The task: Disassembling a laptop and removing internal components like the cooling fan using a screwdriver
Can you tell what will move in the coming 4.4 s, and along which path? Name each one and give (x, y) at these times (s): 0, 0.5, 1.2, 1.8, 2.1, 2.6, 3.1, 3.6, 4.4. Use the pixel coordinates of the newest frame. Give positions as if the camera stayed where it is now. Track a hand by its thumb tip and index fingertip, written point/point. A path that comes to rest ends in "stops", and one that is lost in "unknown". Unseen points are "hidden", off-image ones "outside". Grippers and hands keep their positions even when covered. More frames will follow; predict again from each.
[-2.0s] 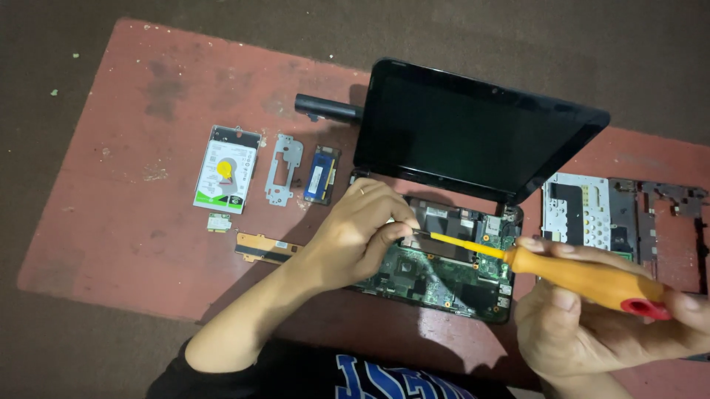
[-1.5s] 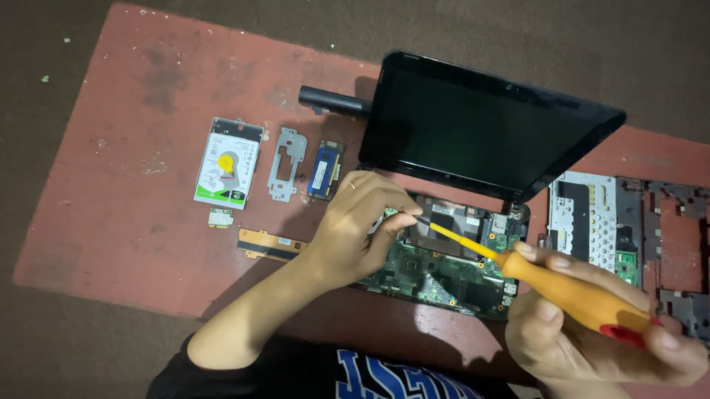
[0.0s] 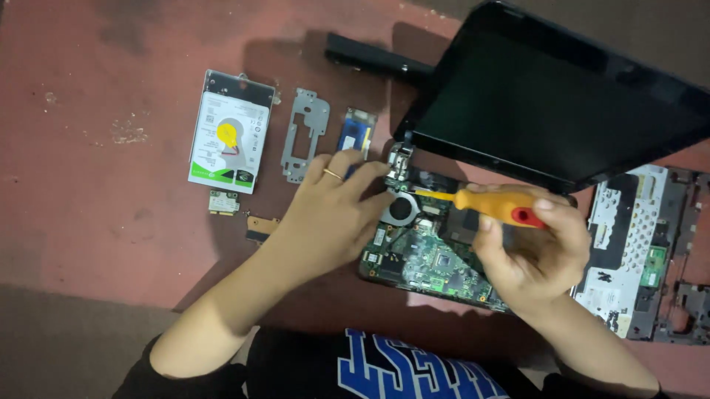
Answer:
yellow screwdriver with red cap: (479, 203) (448, 196) (430, 204) (428, 189) (445, 191) (448, 204) (442, 208) (441, 195) (442, 206)
left hand: (373, 213)/(388, 197) (376, 213)/(376, 203) (377, 216)/(374, 206) (372, 185)/(389, 165) (433, 214)/(437, 182) (431, 206)/(459, 174) (415, 209)/(415, 208) (425, 217)/(442, 163) (433, 205)/(425, 198)
right hand: (488, 217)/(537, 203) (456, 213)/(484, 194) (433, 224)/(449, 211) (423, 197)/(460, 177) (399, 178)/(471, 196) (459, 214)/(451, 182) (400, 198)/(476, 230) (419, 208)/(441, 191) (474, 218)/(444, 180)

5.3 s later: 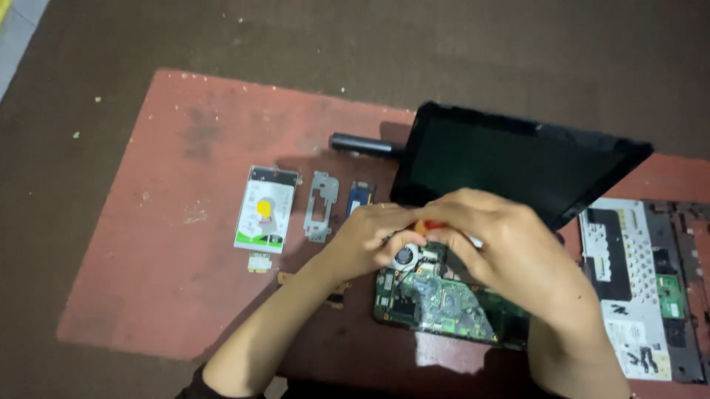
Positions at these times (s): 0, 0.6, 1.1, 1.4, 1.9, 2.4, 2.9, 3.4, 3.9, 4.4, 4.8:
yellow screwdriver with red cap: (423, 227) (426, 217) (422, 217) (424, 214) (421, 218) (418, 207) (421, 214) (417, 214) (419, 215) (412, 234) (405, 235)
left hand: (420, 235)/(422, 233) (405, 237)/(428, 221) (413, 242)/(424, 206) (417, 236)/(421, 223) (410, 232)/(428, 220) (410, 223)/(414, 215) (410, 233)/(427, 209) (409, 228)/(423, 227) (418, 246)/(424, 216) (404, 240)/(413, 242) (392, 238)/(402, 230)
right hand: (431, 235)/(414, 217) (396, 223)/(449, 220) (419, 228)/(431, 209) (400, 197)/(446, 232) (413, 230)/(422, 216) (397, 224)/(453, 223) (412, 224)/(414, 207) (421, 245)/(423, 196) (417, 219)/(424, 215) (399, 256)/(409, 215) (433, 245)/(435, 242)

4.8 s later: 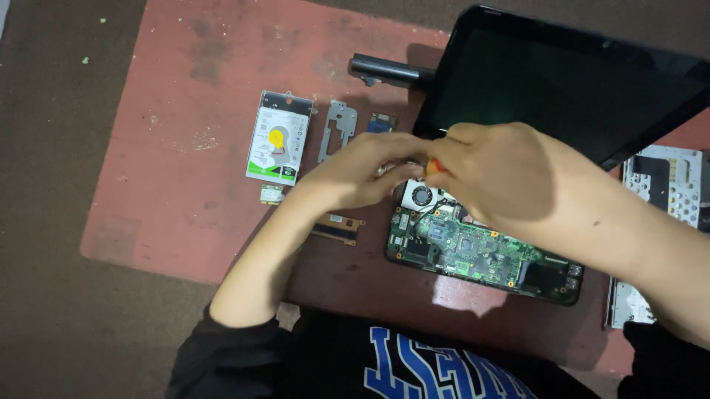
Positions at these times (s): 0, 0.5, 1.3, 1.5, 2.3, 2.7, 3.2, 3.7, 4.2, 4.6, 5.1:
yellow screwdriver with red cap: (433, 167) (445, 156) (561, 226) (559, 222) (548, 227) (548, 227) (556, 212) (568, 216) (493, 226) (489, 216) (486, 221)
left hand: (417, 172)/(429, 163) (363, 205)/(359, 202) (431, 168)/(440, 164) (438, 170)/(450, 171) (445, 175)/(454, 174) (446, 175)/(453, 175) (455, 176)/(465, 176) (440, 181)/(455, 174) (425, 202)/(417, 200) stops
right hand: (463, 179)/(465, 177) (417, 168)/(468, 146) (587, 223)/(640, 237) (595, 223)/(634, 238) (564, 230)/(618, 250) (559, 230)/(617, 250) (576, 213)/(633, 222) (593, 209)/(650, 215) (486, 237)/(527, 234) (478, 227)/(520, 226) (476, 229)/(513, 231)

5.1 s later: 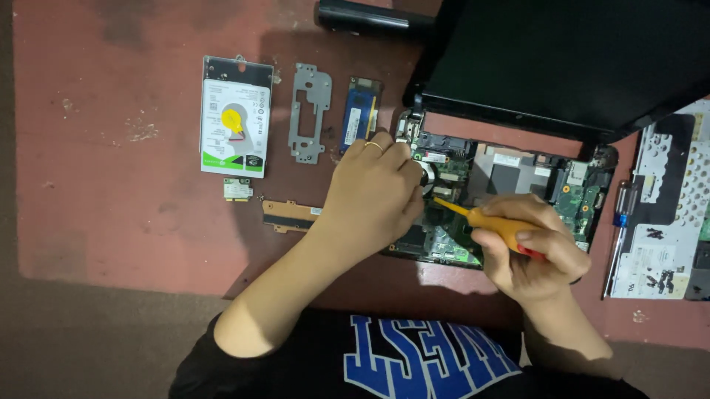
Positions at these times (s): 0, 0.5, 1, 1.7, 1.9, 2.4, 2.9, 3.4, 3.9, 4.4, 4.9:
yellow screwdriver with red cap: (490, 224) (540, 233) (566, 231) (567, 235) (565, 234) (557, 225) (502, 219) (487, 215) (476, 218) (460, 222) (456, 221)
left hand: (413, 185)/(404, 184) (426, 202)/(441, 186) (449, 196)/(446, 194) (452, 191)/(444, 192) (453, 185)/(443, 192) (448, 200)/(451, 176) (416, 191)/(406, 186) stops
right hand: (478, 233)/(523, 238) (552, 239)/(618, 249) (605, 239)/(697, 245) (588, 241)/(657, 256) (581, 244)/(653, 256) (566, 227)/(643, 241) (487, 222)/(550, 228) (465, 220)/(520, 224) (452, 221)/(492, 230) (432, 230)/(458, 243) (434, 229)/(457, 238)

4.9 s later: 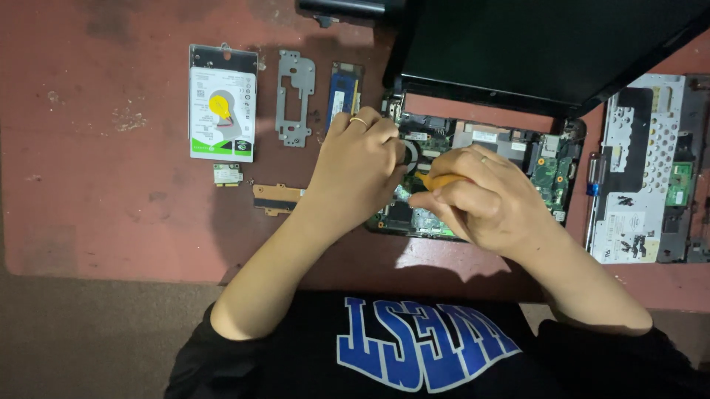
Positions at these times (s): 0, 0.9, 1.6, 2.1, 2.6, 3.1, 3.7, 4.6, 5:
yellow screwdriver with red cap: (439, 182) (429, 179) (455, 175) (473, 172) (480, 171) (470, 167) (467, 168) (474, 162) (482, 162)
left hand: (401, 170)/(391, 160) (400, 169)/(393, 156) (450, 185)/(455, 171) (448, 194)/(470, 133) (447, 171)/(455, 158) (443, 172)/(444, 159) (446, 193)/(457, 149) (446, 173)/(462, 163) (451, 184)/(473, 143)
right hand: (420, 194)/(441, 196) (426, 211)/(425, 187) (409, 183)/(491, 181) (447, 173)/(482, 155) (470, 189)/(453, 135) (419, 171)/(481, 178) (428, 177)/(495, 178) (466, 184)/(491, 132) (447, 165)/(505, 167)

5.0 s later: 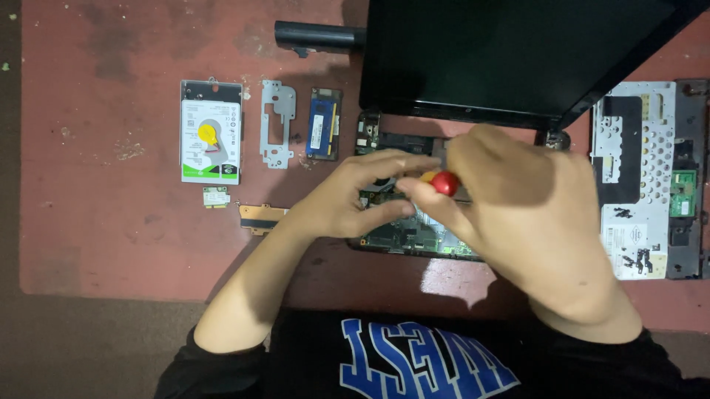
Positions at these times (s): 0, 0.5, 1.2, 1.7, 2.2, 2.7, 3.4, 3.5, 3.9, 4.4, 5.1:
yellow screwdriver with red cap: (434, 181) (427, 185) (416, 191) (429, 183) (451, 182) (477, 181) (569, 230) (560, 213) stops
left hand: (413, 202)/(436, 162) (405, 189)/(422, 181) (403, 186)/(420, 187) (399, 219)/(419, 181) (392, 186)/(415, 193) (376, 202)/(368, 190) (397, 232)/(407, 229) (398, 237)/(405, 233) (369, 239)/(372, 225) (367, 233)/(374, 217) (367, 227)/(367, 208)
right hand: (402, 184)/(463, 184) (455, 189)/(417, 195) (448, 202)/(404, 172) (387, 186)/(463, 205) (411, 192)/(404, 189) (456, 197)/(441, 151) (562, 181)/(578, 161) (503, 185)/(505, 168) (375, 206)/(373, 204) (380, 205)/(380, 200) (383, 204)/(374, 200)

